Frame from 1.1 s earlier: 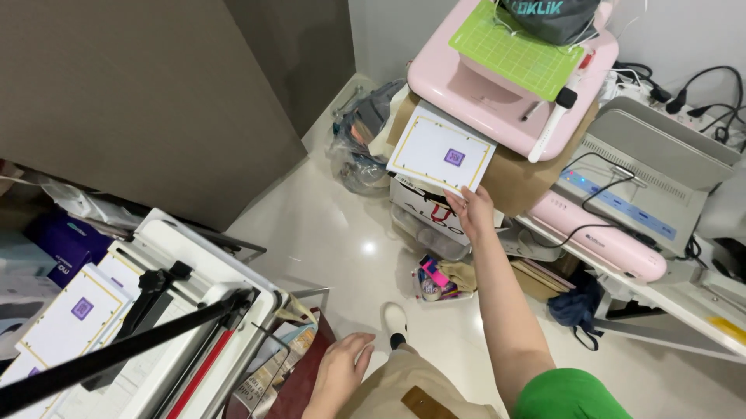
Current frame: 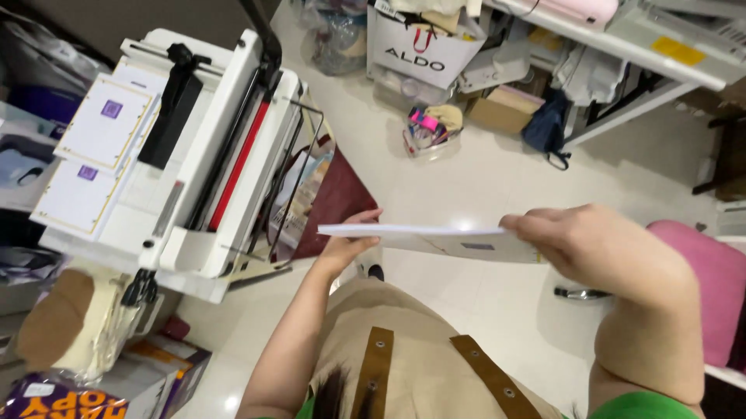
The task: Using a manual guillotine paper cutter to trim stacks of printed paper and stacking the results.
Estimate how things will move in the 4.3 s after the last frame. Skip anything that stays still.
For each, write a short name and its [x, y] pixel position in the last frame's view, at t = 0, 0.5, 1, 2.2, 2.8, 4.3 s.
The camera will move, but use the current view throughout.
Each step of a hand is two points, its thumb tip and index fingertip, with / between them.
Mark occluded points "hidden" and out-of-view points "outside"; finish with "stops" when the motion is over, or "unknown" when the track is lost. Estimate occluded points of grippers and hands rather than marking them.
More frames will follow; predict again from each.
stack of printed paper sheets: [429, 240] [351, 317] [123, 347] [5, 188] outside [129, 216]
left hand: [378, 240]/[376, 214] [266, 346]/[265, 329] [12, 403]/[10, 395] outside outside [100, 178]/[105, 159]
right hand: [535, 235]/[505, 224] [459, 285]/[465, 233] [217, 307]/[213, 283] [57, 199]/[66, 179] outside [139, 254]/[147, 258]

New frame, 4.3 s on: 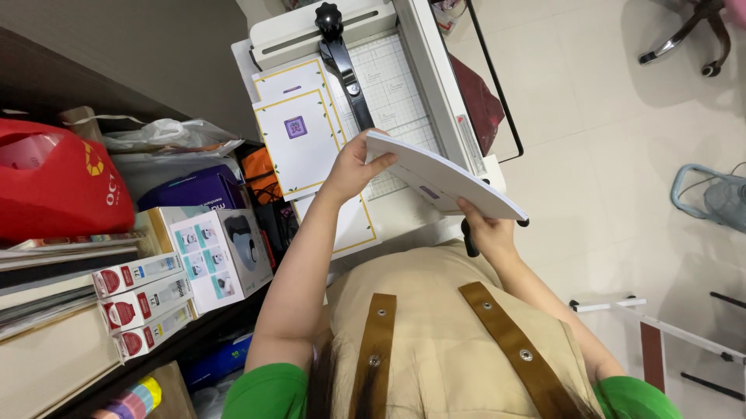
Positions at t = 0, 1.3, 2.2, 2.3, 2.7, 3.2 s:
left hand: [396, 162]/[390, 141] [407, 167]/[399, 130] stops
right hand: [459, 207]/[464, 206] [504, 218]/[510, 220] [502, 220]/[509, 224] [503, 220]/[509, 223] [510, 225]/[517, 229] [508, 220]/[513, 221]

